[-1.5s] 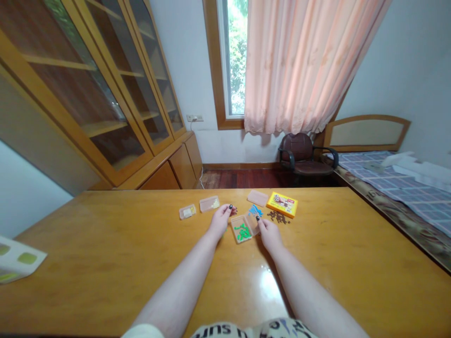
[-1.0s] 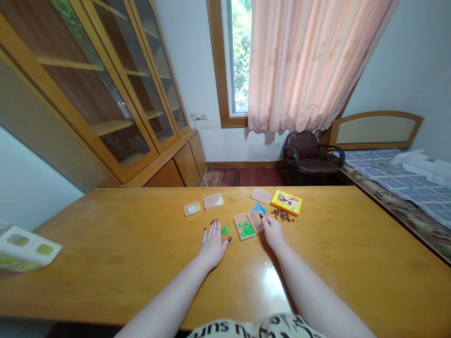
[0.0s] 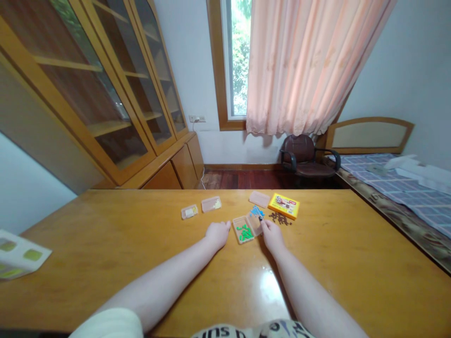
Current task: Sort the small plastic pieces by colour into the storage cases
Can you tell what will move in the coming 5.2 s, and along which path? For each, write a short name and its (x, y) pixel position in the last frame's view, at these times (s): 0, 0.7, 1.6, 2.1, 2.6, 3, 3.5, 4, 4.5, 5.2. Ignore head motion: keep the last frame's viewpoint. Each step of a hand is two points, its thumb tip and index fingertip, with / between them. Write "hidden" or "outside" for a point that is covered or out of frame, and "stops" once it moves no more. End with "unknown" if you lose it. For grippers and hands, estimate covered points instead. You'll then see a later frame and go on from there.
left hand: (224, 230)/(227, 228) (226, 218)/(226, 219) (226, 222)/(228, 221) (224, 232)/(226, 224) (228, 226)/(228, 227) (235, 216)/(232, 218) (219, 219)/(220, 221) (237, 214)/(243, 211) (222, 225)/(227, 220) (222, 228)/(222, 230)

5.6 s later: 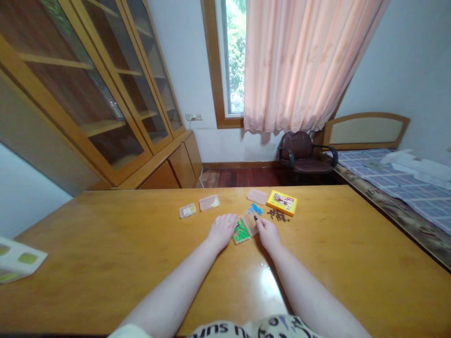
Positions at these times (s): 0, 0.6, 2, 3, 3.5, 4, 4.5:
clear plastic storage case: (245, 227) (243, 227) (248, 225) (245, 228) (246, 228) (244, 228) (233, 241)
small green plastic pieces: hidden (216, 233) hidden hidden (231, 202) stops
left hand: (235, 225)/(235, 220) (218, 242)/(215, 227) (230, 225)/(228, 228) (228, 233)/(225, 236) (232, 217)/(235, 218) (203, 213)/(206, 218) (221, 228)/(220, 213)
right hand: (256, 219)/(257, 231) (256, 219)/(257, 230) (261, 216)/(260, 227) (258, 218)/(258, 229) (257, 217)/(258, 229) (257, 218)/(257, 229) (247, 229)/(243, 220)

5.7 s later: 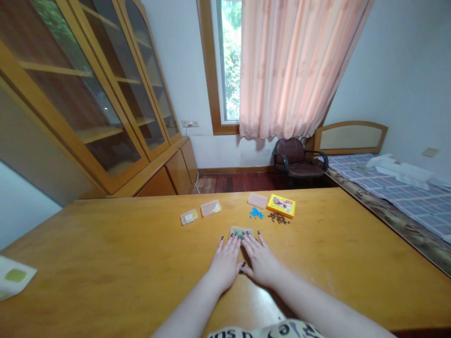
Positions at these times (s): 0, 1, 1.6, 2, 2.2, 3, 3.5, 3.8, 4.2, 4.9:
clear plastic storage case: (241, 234) (232, 204) stops
clear plastic storage case: (258, 200) (252, 200) (241, 233) (242, 233) (246, 232) (248, 233) (250, 233) (254, 223) (251, 231) (251, 245)
left hand: (241, 261)/(242, 239) (238, 218)/(231, 205) (244, 237)/(243, 226) (244, 235)/(243, 226) (240, 233)/(242, 226) (242, 235)/(242, 229) (246, 236)/(244, 228) (248, 244)/(245, 225) (236, 228)/(252, 233) (238, 252)/(255, 239)
right hand: (240, 269)/(239, 239) (254, 203)/(255, 196) (248, 242)/(241, 230) (248, 242)/(243, 230) (247, 241)/(248, 225) (249, 238)/(250, 227) (258, 217)/(257, 226) (260, 211)/(262, 223) (256, 219)/(265, 228) (246, 221)/(256, 231)

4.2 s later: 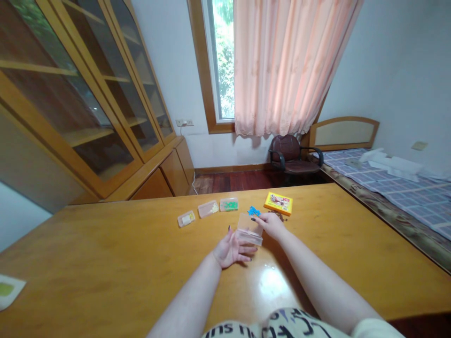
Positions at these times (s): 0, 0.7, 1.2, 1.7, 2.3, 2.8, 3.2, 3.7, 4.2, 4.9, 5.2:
clear plastic storage case: (249, 230) (250, 244) (228, 225) (232, 226) (237, 227) (235, 227) stops
small blue plastic pieces: (254, 211) (254, 211) (252, 210) (248, 210) (250, 208) (248, 207) (247, 207) (246, 207) (245, 207) (247, 211) (247, 212)
left hand: (234, 228)/(250, 232) (236, 252)/(253, 238) (224, 222)/(225, 218) unknown
right hand: (254, 218)/(263, 227) (244, 220)/(254, 230) (250, 210)/(256, 211) (247, 212)/(252, 212) (252, 212)/(255, 216) (247, 210)/(248, 213) (245, 215)/(248, 204) (246, 208)/(248, 208) (248, 209)/(247, 210) (244, 210)/(243, 204) (244, 215)/(241, 208)

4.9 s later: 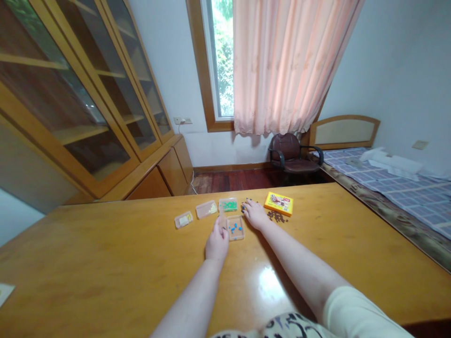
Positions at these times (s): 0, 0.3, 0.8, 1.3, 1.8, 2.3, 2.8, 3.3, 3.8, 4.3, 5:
small blue plastic pieces: (247, 211) (247, 213) (249, 215) (251, 216) (249, 214) (248, 213) (248, 213) (249, 214) (249, 214) (249, 212) (254, 222)
right hand: (244, 210)/(243, 205) (244, 216)/(241, 208) (250, 223)/(250, 212) (260, 213)/(258, 208) (246, 215)/(254, 216) (253, 217)/(255, 220) (237, 214)/(241, 217) (255, 221)/(264, 223) (255, 221)/(257, 225) (249, 214)/(249, 207) (254, 222)/(261, 218)

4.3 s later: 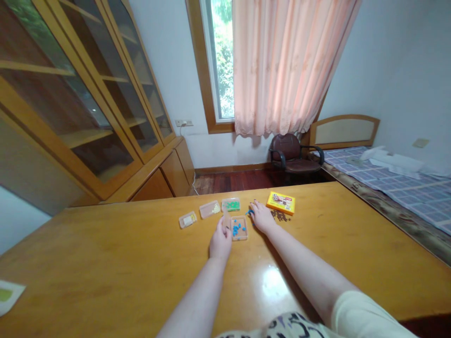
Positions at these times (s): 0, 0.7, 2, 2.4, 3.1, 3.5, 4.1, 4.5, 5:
small blue plastic pieces: (251, 212) (256, 222) hidden (240, 229) (256, 225) (253, 222) (239, 229) (239, 229) (262, 227)
right hand: (251, 213)/(251, 207) (257, 221)/(263, 218) (252, 223)/(255, 225) (243, 220)/(247, 223) (257, 229)/(265, 225) (258, 224)/(262, 226) (242, 222)/(245, 223) (257, 231)/(250, 224) (264, 231)/(273, 230)

